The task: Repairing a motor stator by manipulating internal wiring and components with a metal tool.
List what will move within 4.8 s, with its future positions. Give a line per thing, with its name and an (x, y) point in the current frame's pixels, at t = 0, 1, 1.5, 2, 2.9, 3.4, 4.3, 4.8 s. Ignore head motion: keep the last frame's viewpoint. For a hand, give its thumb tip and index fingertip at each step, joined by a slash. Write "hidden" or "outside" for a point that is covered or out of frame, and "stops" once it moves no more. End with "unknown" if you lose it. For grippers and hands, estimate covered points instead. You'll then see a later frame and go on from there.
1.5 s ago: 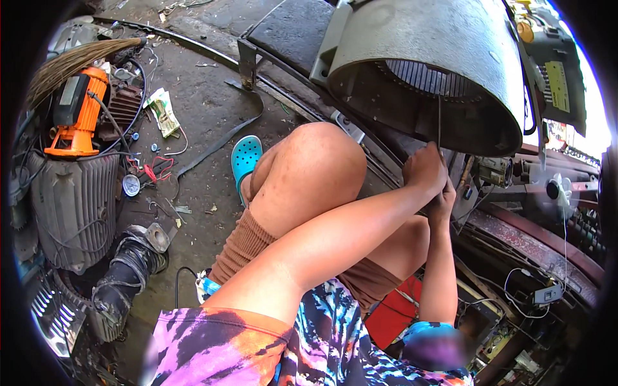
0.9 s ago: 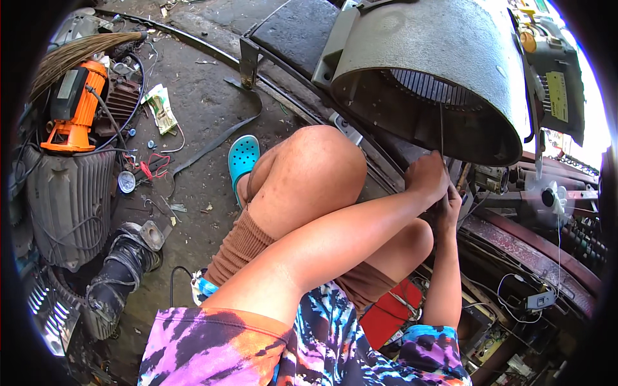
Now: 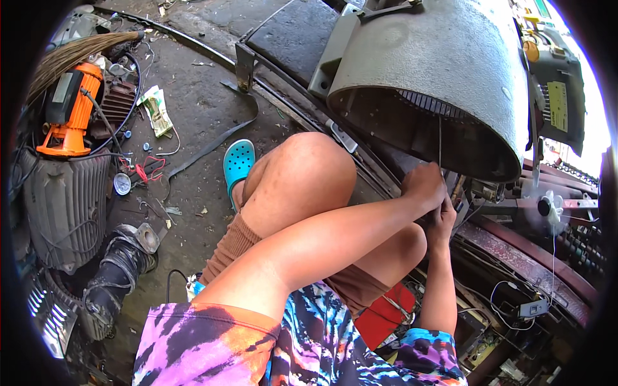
left hand: (434, 182)/(429, 184) (434, 175)/(428, 180) (435, 174)/(426, 177) (434, 173)/(426, 177) (434, 171)/(424, 175) (433, 171)/(422, 178) (436, 171)/(426, 177) (430, 169)/(421, 174)
right hand: (438, 197)/(431, 192) (433, 196)/(427, 189) (431, 195)/(427, 189) (430, 192)/(427, 191) (427, 191)/(424, 184) (428, 192)/(419, 189) (432, 190)/(423, 187) (426, 188)/(418, 183)

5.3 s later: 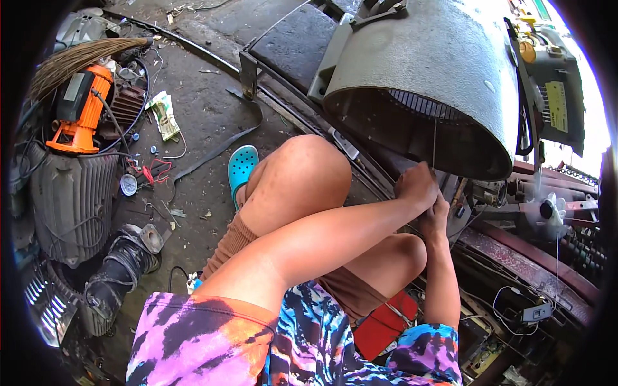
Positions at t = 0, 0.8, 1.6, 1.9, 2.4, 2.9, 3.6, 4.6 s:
gray motor stator housing: (425, 86) (425, 86) (425, 86) (425, 86) (365, 28) (365, 34) (361, 50) (397, 66)
long thin metal tool with handle: (434, 167) (432, 166) (420, 196) (423, 197) (414, 192) (413, 193) (436, 224) (505, 147)
left hand: (431, 171)/(423, 178) (430, 173)/(423, 177) (416, 212)/(406, 206) (499, 175)/(491, 166) outside outside outside (445, 149)/(486, 111)
right hand: (427, 191)/(421, 187) (428, 189)/(421, 193) (423, 219)/(416, 227) (424, 220)/(417, 224) (418, 217)/(412, 224) (413, 212)/(411, 223) (434, 248)/(426, 254) (464, 143)/(490, 138)

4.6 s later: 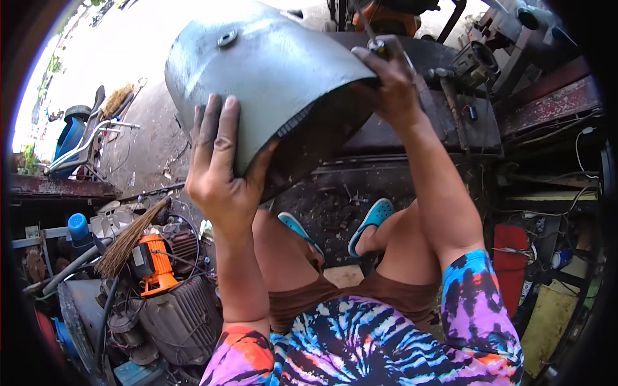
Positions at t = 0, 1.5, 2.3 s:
gray motor stator housing: (270, 92) (241, 58) (225, 61)
left hand: (271, 139)/(234, 102) (164, 6)/(157, 34) outside/(147, 23)
right hand: (338, 85)/(353, 50) outside outside

